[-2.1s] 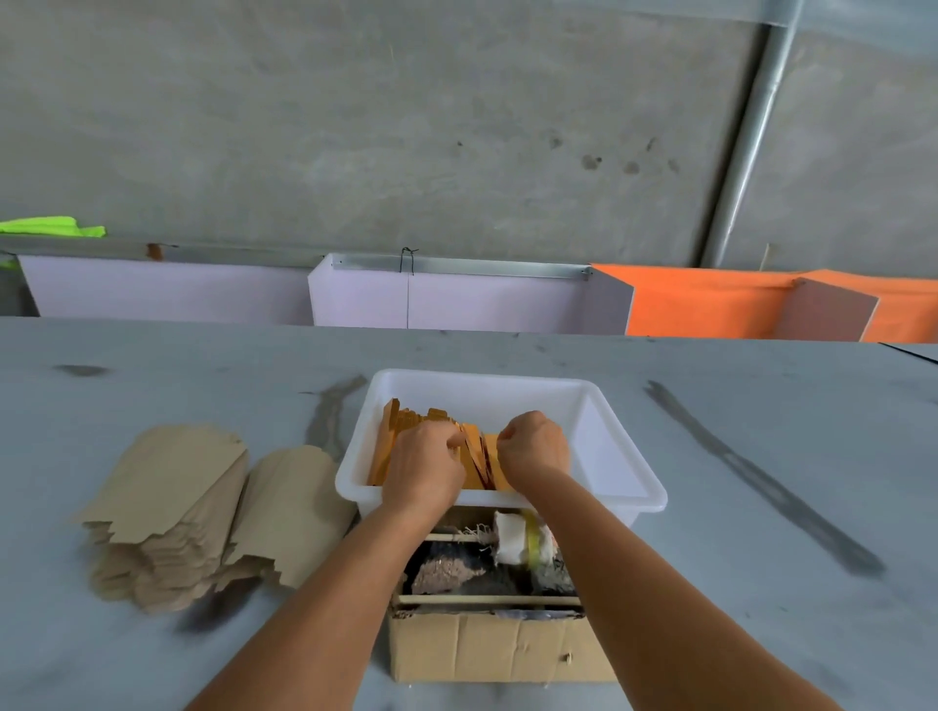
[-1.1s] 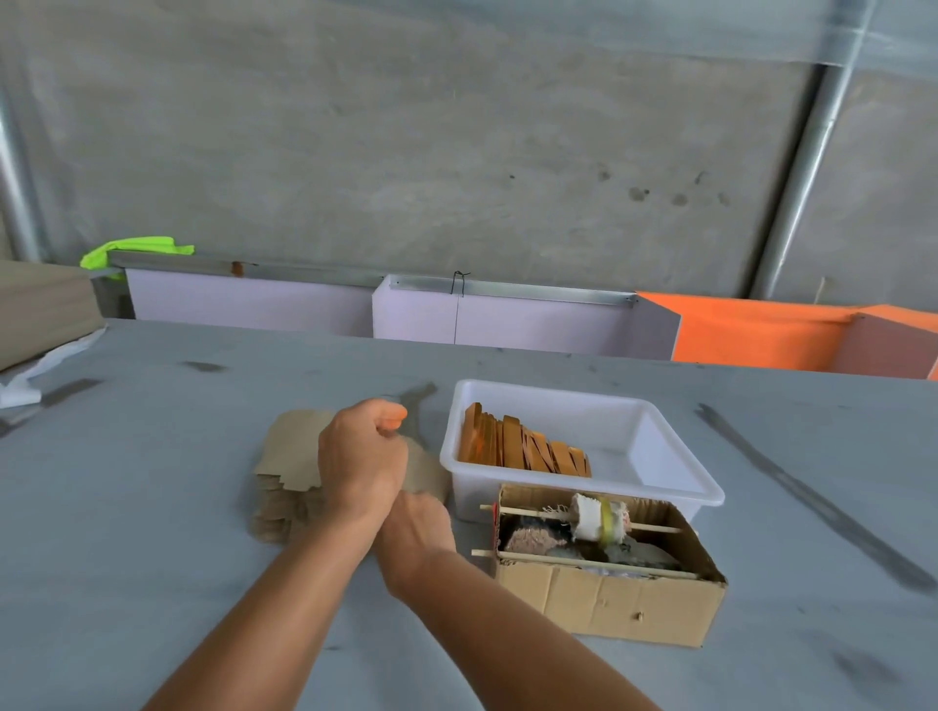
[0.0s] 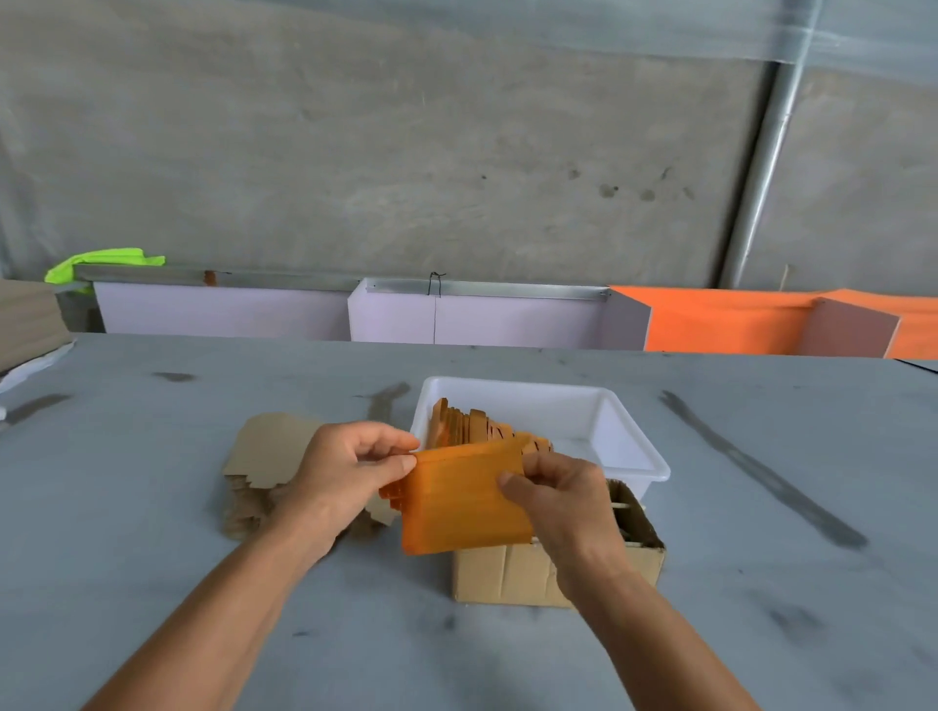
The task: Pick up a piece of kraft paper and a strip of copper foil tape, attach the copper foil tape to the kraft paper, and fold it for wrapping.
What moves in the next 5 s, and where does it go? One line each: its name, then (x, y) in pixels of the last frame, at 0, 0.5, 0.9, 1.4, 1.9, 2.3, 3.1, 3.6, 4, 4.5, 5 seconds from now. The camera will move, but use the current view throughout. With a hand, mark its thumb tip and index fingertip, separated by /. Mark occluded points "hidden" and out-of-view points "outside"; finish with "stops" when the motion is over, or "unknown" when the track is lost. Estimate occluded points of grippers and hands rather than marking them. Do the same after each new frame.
kraft paper box blank with copper foil face: (460, 497) (545, 570) (538, 659) (547, 700) (541, 682) (538, 683) (550, 685) (551, 669) (539, 684) (546, 682) (523, 687)
left hand: (411, 462)/(418, 442) (491, 554)/(500, 563) (488, 698)/(491, 702) outside outside (492, 691)/(492, 709) (495, 699)/outside outside outside (522, 652)/(510, 609) (518, 677)/(509, 647)
right hand: (495, 469)/(492, 482) (590, 568)/(594, 569) (588, 707)/outside outside outside outside outside outside outside (595, 688)/outside (550, 624)/(530, 612)

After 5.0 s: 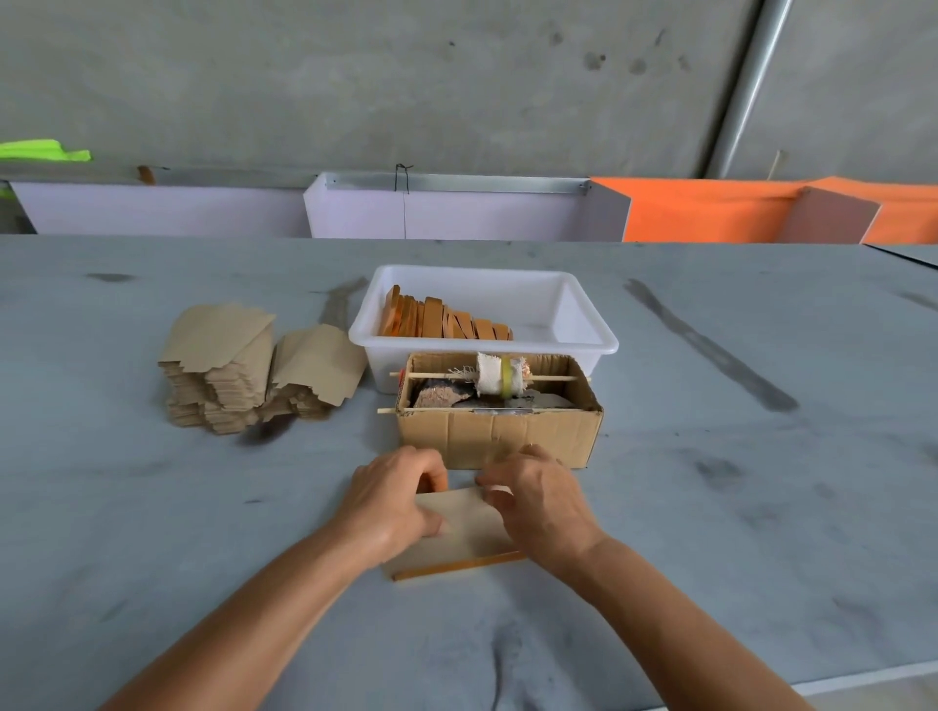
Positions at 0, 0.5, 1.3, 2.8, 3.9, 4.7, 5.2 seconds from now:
kraft paper box blank with copper foil face: (460, 531) (462, 536) (467, 543) (497, 496) (490, 433) stops
left hand: (454, 522)/(443, 498) (443, 491)/(448, 492) (439, 499)/(465, 496) (446, 520)/(451, 530) (449, 433)/(449, 448) (461, 442)/(455, 451) (463, 448)/(455, 439)
right hand: (486, 479)/(470, 471) (493, 484)/(476, 490) (517, 551)/(488, 544) (545, 494)/(527, 471) (544, 449)/(538, 467) (535, 465)/(539, 465) (525, 469)/(541, 466)

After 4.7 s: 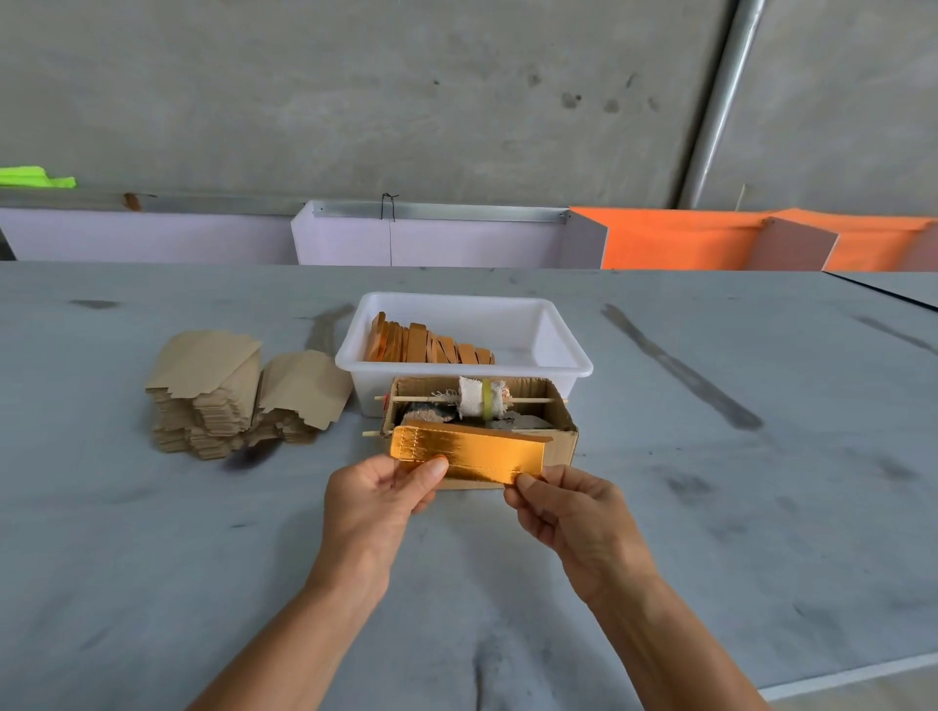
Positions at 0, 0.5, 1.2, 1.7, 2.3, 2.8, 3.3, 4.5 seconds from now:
kraft paper box blank with copper foil face: (467, 453) (467, 458) (478, 461) (474, 469) (484, 478) (480, 478) (479, 468) (480, 478)
left hand: (442, 463)/(436, 471) (444, 468)/(436, 459) (463, 474)/(426, 430) (436, 470)/(436, 469) (438, 471)/(435, 478) (449, 500)/(446, 474) (460, 501)/(460, 480) (451, 488)/(432, 461)
right hand: (512, 484)/(516, 483) (503, 487)/(518, 484) (473, 477)/(492, 461) (508, 486)/(508, 489) (503, 494)/(498, 467) (490, 501)/(477, 484) (480, 502)/(474, 493) (508, 486)/(533, 504)

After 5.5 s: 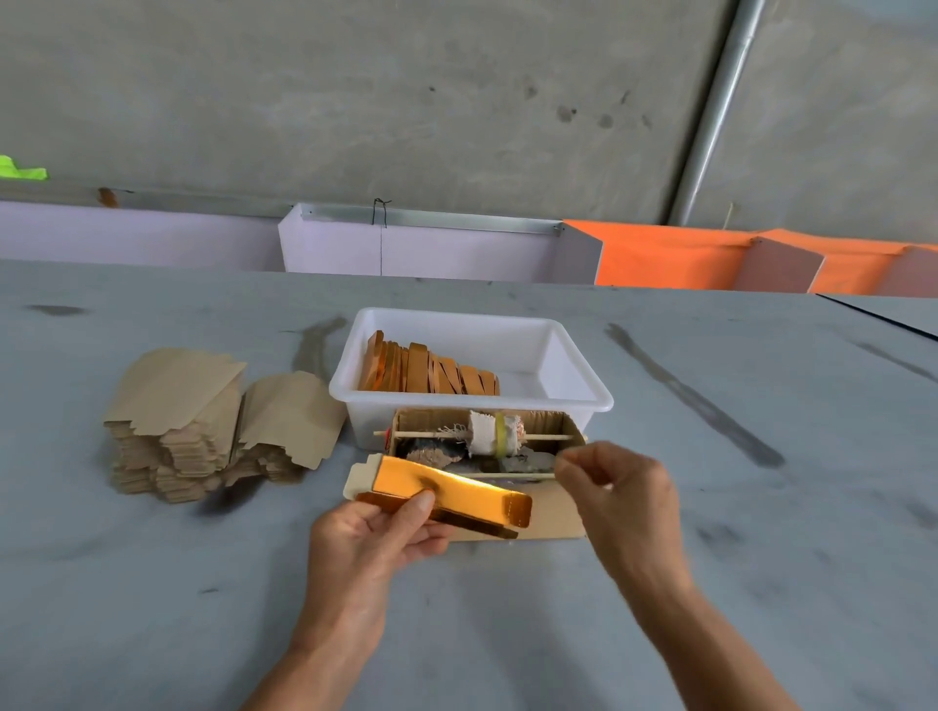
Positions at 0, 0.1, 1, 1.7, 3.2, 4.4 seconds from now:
kraft paper box blank with copper foil face: (443, 495) (446, 501) (451, 507) (452, 511) (458, 508) (460, 508)
left hand: (428, 500)/(430, 494) (432, 509)/(433, 497) (438, 510)/(437, 501) (441, 513)/(438, 503) (449, 511)/(446, 507) (450, 508)/(449, 508)
right hand: (557, 460)/(549, 468) (545, 442)/(530, 443) (503, 452)/(521, 453) (496, 445)/(513, 444) (516, 450)/(526, 432) (496, 503)/(519, 478)

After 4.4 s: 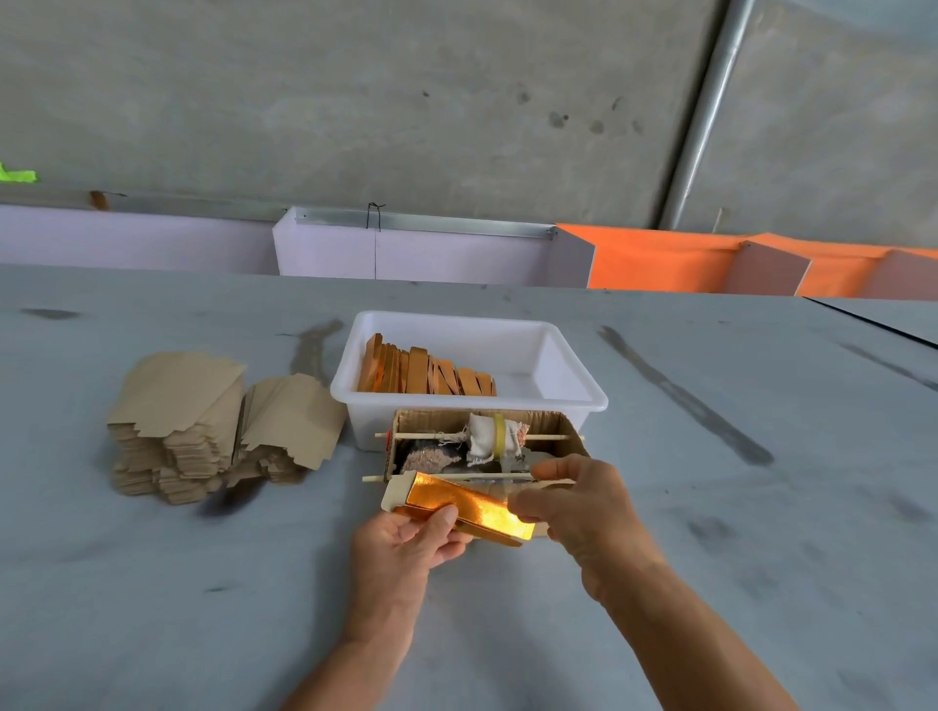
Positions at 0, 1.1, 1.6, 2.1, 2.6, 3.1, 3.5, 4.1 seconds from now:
left hand: (454, 507)/(453, 507) (455, 509)/(464, 526) (452, 514)/(460, 520) (458, 511)/(467, 519) (452, 509)/(457, 521) (453, 509)/(455, 522) (450, 510)/(455, 522) (447, 508)/(459, 512)
right hand: (500, 502)/(521, 477) (506, 513)/(525, 504) (511, 523)/(528, 512) (483, 537)/(498, 524) (467, 530)/(472, 519) (466, 530)/(462, 513) (467, 532)/(463, 509) (464, 545)/(455, 507)

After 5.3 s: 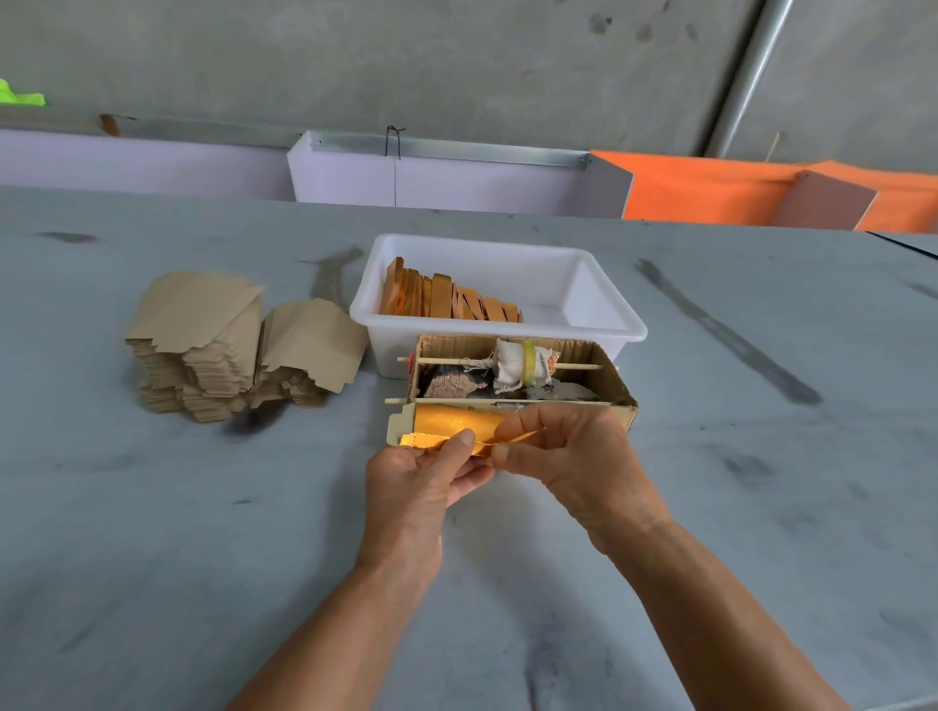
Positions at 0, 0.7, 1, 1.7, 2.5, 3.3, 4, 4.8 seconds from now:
kraft paper box blank with copper foil face: (467, 430) (467, 433) (470, 442) (480, 471) (483, 476) (492, 466) (484, 468) (481, 464)
left hand: (471, 434)/(476, 433) (471, 435)/(484, 436) (480, 452)/(482, 442) (514, 478)/(495, 461) (520, 495)/(511, 473) (493, 447)/(495, 452) (494, 460)/(487, 451) (494, 473)/(487, 454)
right hand: (484, 450)/(494, 440) (486, 468)/(481, 437) (495, 477)/(487, 445) (502, 505)/(507, 488) (502, 509)/(512, 494) (510, 513)/(507, 490) (561, 466)/(544, 454) (563, 509)/(536, 442)

